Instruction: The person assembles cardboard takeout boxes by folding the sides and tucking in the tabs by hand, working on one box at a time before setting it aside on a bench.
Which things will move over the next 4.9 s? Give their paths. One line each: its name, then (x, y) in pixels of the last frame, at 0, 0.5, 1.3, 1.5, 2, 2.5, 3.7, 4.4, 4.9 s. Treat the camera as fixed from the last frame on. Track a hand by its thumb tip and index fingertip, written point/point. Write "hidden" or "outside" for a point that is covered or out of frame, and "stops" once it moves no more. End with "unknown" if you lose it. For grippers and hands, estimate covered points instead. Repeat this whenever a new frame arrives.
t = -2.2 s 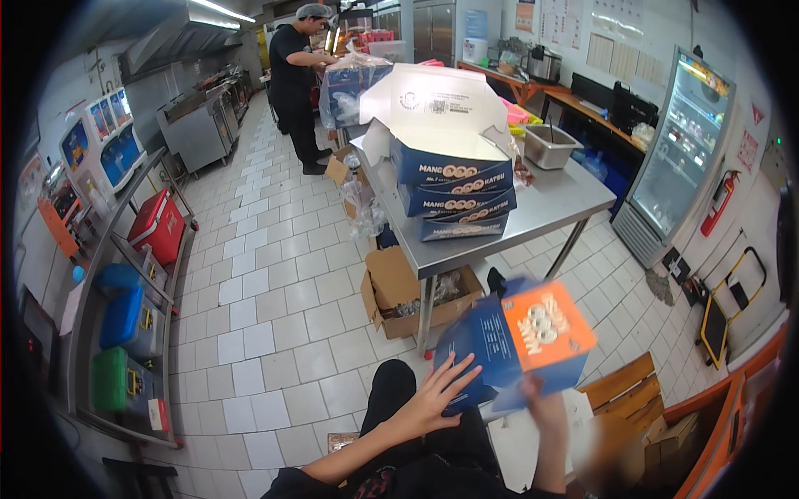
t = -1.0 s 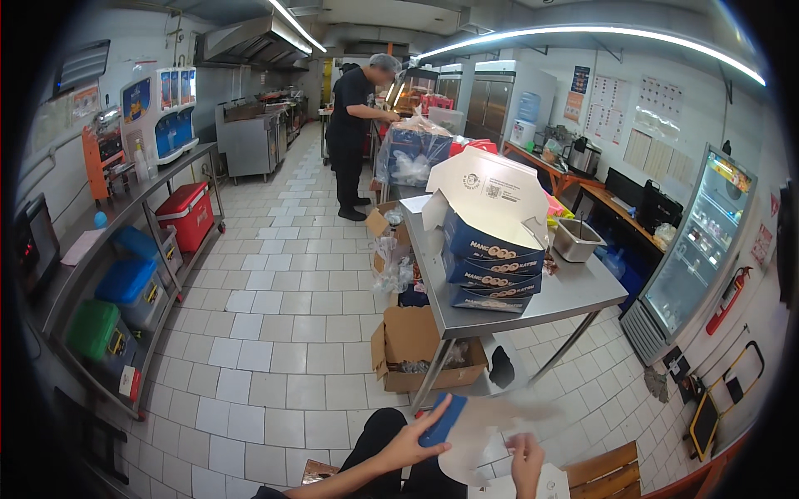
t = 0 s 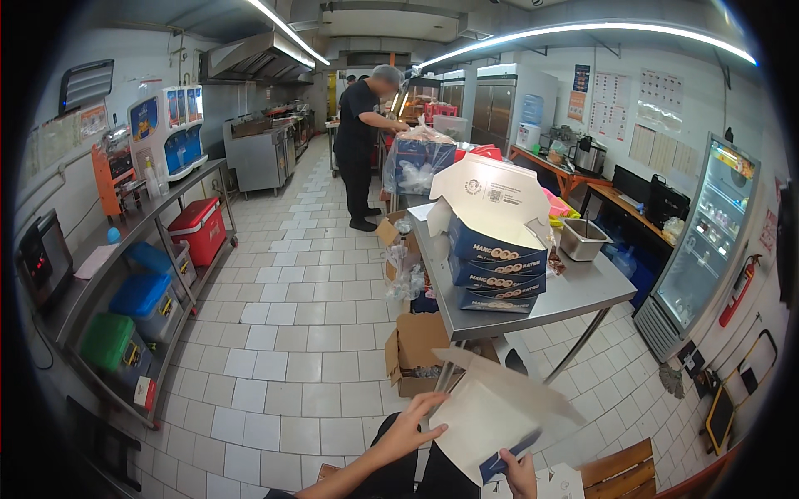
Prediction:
blue and orange cardboard takeout box: (497, 418) (437, 428) (433, 423) (423, 427) (392, 422) (404, 419) (437, 405) (414, 400) (545, 183)
left hand: (447, 430)/(450, 399) (451, 425)/(452, 430) (421, 408)/(427, 407) (420, 408)/(426, 409) (390, 402)/(399, 406) (404, 404)/(415, 408) (430, 415)/(422, 402) (439, 414)/(436, 400) (374, 415)/(379, 419)
right hand: (499, 451)/(499, 449) (442, 460)/(462, 427) (441, 446)/(449, 418) (439, 455)/(444, 430) (413, 455)/(419, 432) (424, 446)/(428, 427) (457, 439)/(471, 421) (452, 426)/(466, 407) (583, 191)/(583, 189)

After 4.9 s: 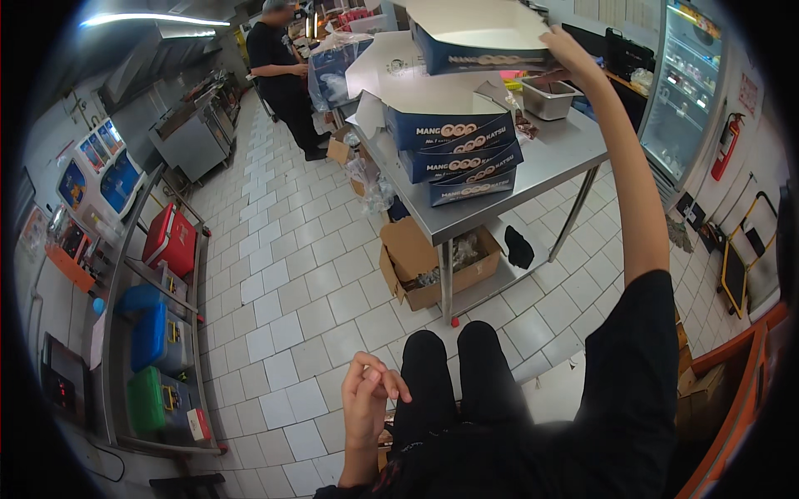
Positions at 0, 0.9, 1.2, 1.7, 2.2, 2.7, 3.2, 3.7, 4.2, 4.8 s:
blue and orange cardboard takeout box: (481, 35) (435, 114) stops
blue and orange cardboard takeout box: hidden (576, 392) (576, 392) (582, 395) (587, 384) (578, 371) (502, 339) (464, 331) (387, 380) (399, 337)
left hand: (373, 371)/(380, 372) (377, 358)/(381, 359) (388, 348)/(394, 353) (452, 352)/(456, 360) (536, 369)/(542, 380) (540, 364)/(552, 373) (488, 344)/(490, 340) (473, 357)/(465, 351) (414, 404)/(376, 360) (402, 403)/(364, 355)
right hand: (535, 40)/(535, 40) (546, 385)/(562, 354) (537, 422)/(545, 400) (561, 414)/(561, 415) (576, 417)/(571, 399) (561, 424)/(554, 405) (499, 408)/(499, 401) (483, 380)/(486, 375) (407, 353)/(401, 357) (420, 351)/(425, 340)

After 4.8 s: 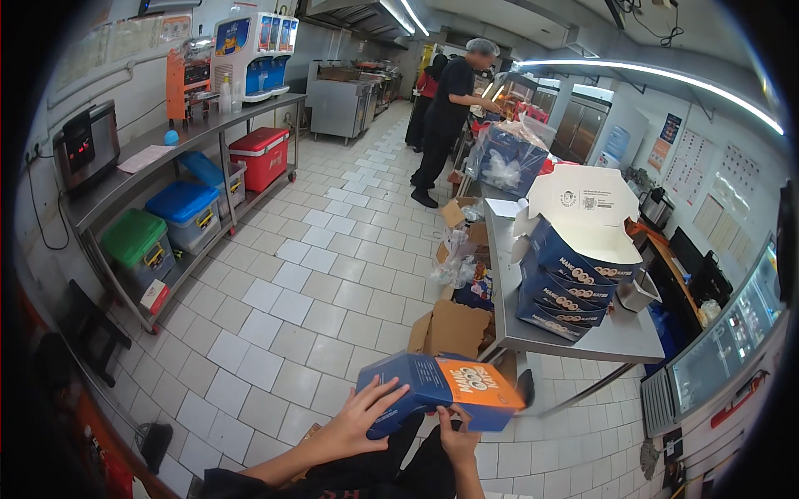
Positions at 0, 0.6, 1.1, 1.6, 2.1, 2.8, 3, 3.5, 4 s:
blue and orange cardboard takeout box: (437, 390) (400, 384) (391, 409) (358, 386) (381, 395) (371, 401) (378, 401) (374, 396) (398, 403)
left hand: (396, 439)/(405, 384) (368, 420)/(348, 356) (344, 412)/(338, 355) (388, 409)/(383, 400) (372, 379)/(381, 383) (379, 391)/(383, 387) (381, 393)/(384, 389) (374, 385)/(381, 385) (378, 393)/(388, 394)
right hand: (430, 412)/(441, 406) (423, 418)/(419, 403) (425, 434)/(424, 416) (369, 432)/(402, 389) (411, 421)/(416, 396) (421, 426)/(430, 403) (391, 432)/(399, 408) (388, 437)/(390, 416) (411, 430)/(439, 408)

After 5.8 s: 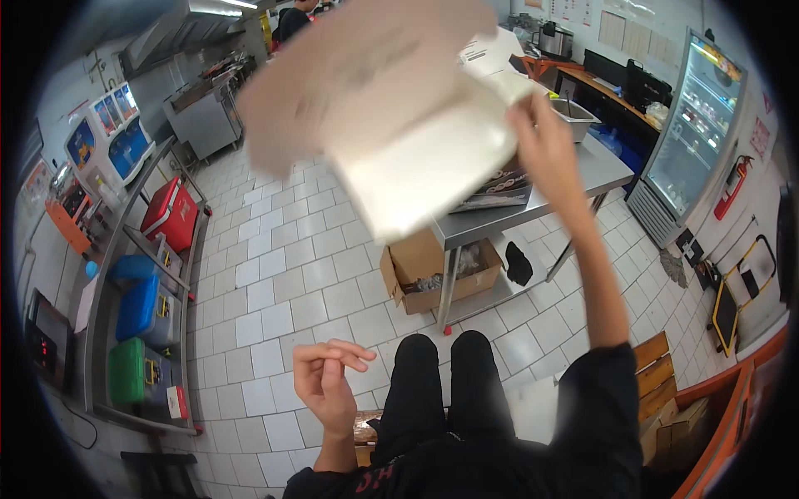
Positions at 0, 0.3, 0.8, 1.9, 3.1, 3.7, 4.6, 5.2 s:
blue and orange cardboard takeout box: (412, 137) (476, 56) (478, 72) (483, 92) stops
blue and orange cardboard takeout box: (534, 409) (534, 409) (534, 409) (534, 409) (580, 378) (537, 351) (534, 333) (531, 311)
left hand: (343, 354)/(344, 345) (340, 353)/(346, 352) (354, 351)/(362, 350) (379, 356)/(385, 358) (497, 387)/(506, 396) (490, 375)/(483, 366) (501, 402)/(496, 345) (490, 392)/(492, 338)
right hand: (508, 141)/(511, 133) (533, 51)/(540, 53) (538, 64)/(544, 69) (520, 394)/(541, 371) (525, 453)/(525, 425) (486, 435)/(477, 420) (530, 361)/(522, 362) (520, 363)/(528, 367)

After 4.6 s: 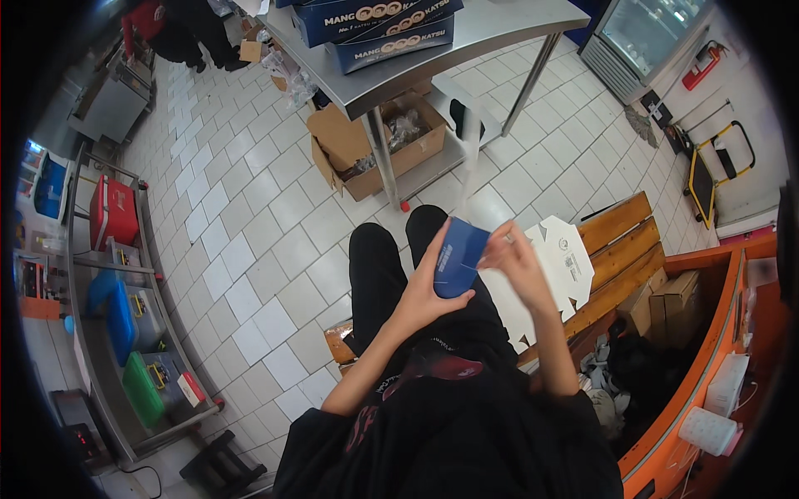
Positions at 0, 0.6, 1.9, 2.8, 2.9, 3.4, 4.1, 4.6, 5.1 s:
blue and orange cardboard takeout box: (459, 253) (475, 214) (352, 257) (332, 279) (342, 276) (348, 263) (367, 206) (356, 226) (370, 31)
left hand: (472, 296)/(448, 225) (452, 289)/(435, 221) (410, 268)/(397, 248) (341, 245)/(351, 237) (344, 243)/(355, 233) (342, 245)/(354, 231) (308, 240)/(322, 220) (376, 242)/(365, 247) (395, 278)/(404, 255)
right hand: (496, 241)/(487, 242) (483, 245)/(496, 248) (407, 273)/(421, 224) (424, 288)/(404, 262) (450, 282)/(425, 261) (413, 299)/(394, 284) (433, 249)/(429, 205) (422, 255)/(435, 206) (441, 29)/(449, 38)

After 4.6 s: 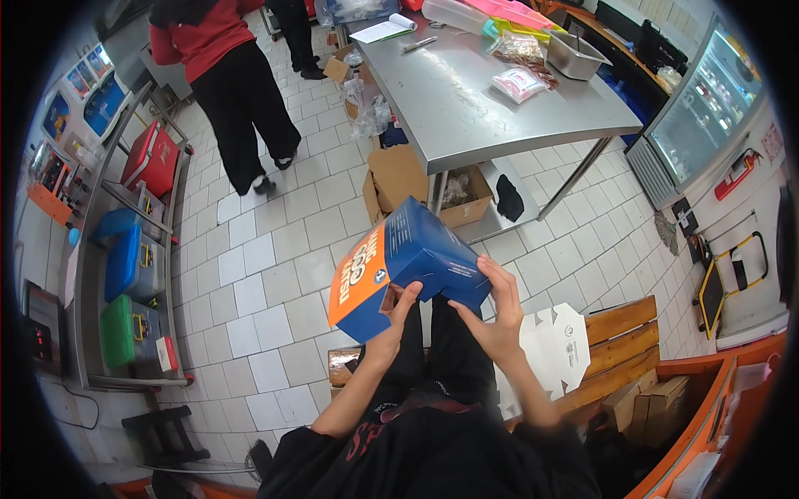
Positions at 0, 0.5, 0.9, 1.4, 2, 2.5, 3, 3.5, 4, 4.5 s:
blue and orange cardboard takeout box: (409, 264) (462, 102) (480, 100) stops
blue and orange cardboard takeout box: (549, 356) (549, 356) (549, 356) (558, 348) (541, 330) (502, 308) (452, 276) (454, 278) (480, 289) (485, 297)
left hand: (419, 283)/(407, 285) (438, 316)/(450, 299) (407, 316)/(417, 318) (430, 312)/(439, 314) (485, 333)/(493, 339) (465, 318)/(465, 306) (447, 313)/(433, 295) (473, 351)/(446, 285) (423, 359)/(441, 301) (439, 347)/(432, 274)
right hand: (454, 305)/(480, 267) (520, 118)/(522, 126) (525, 258)/(532, 256) (513, 375)/(522, 360) (522, 391)/(511, 371) (461, 377)/(459, 369) (468, 346)/(472, 348) (479, 331)/(487, 328) (481, 329)/(483, 326) (449, 320)/(458, 311)

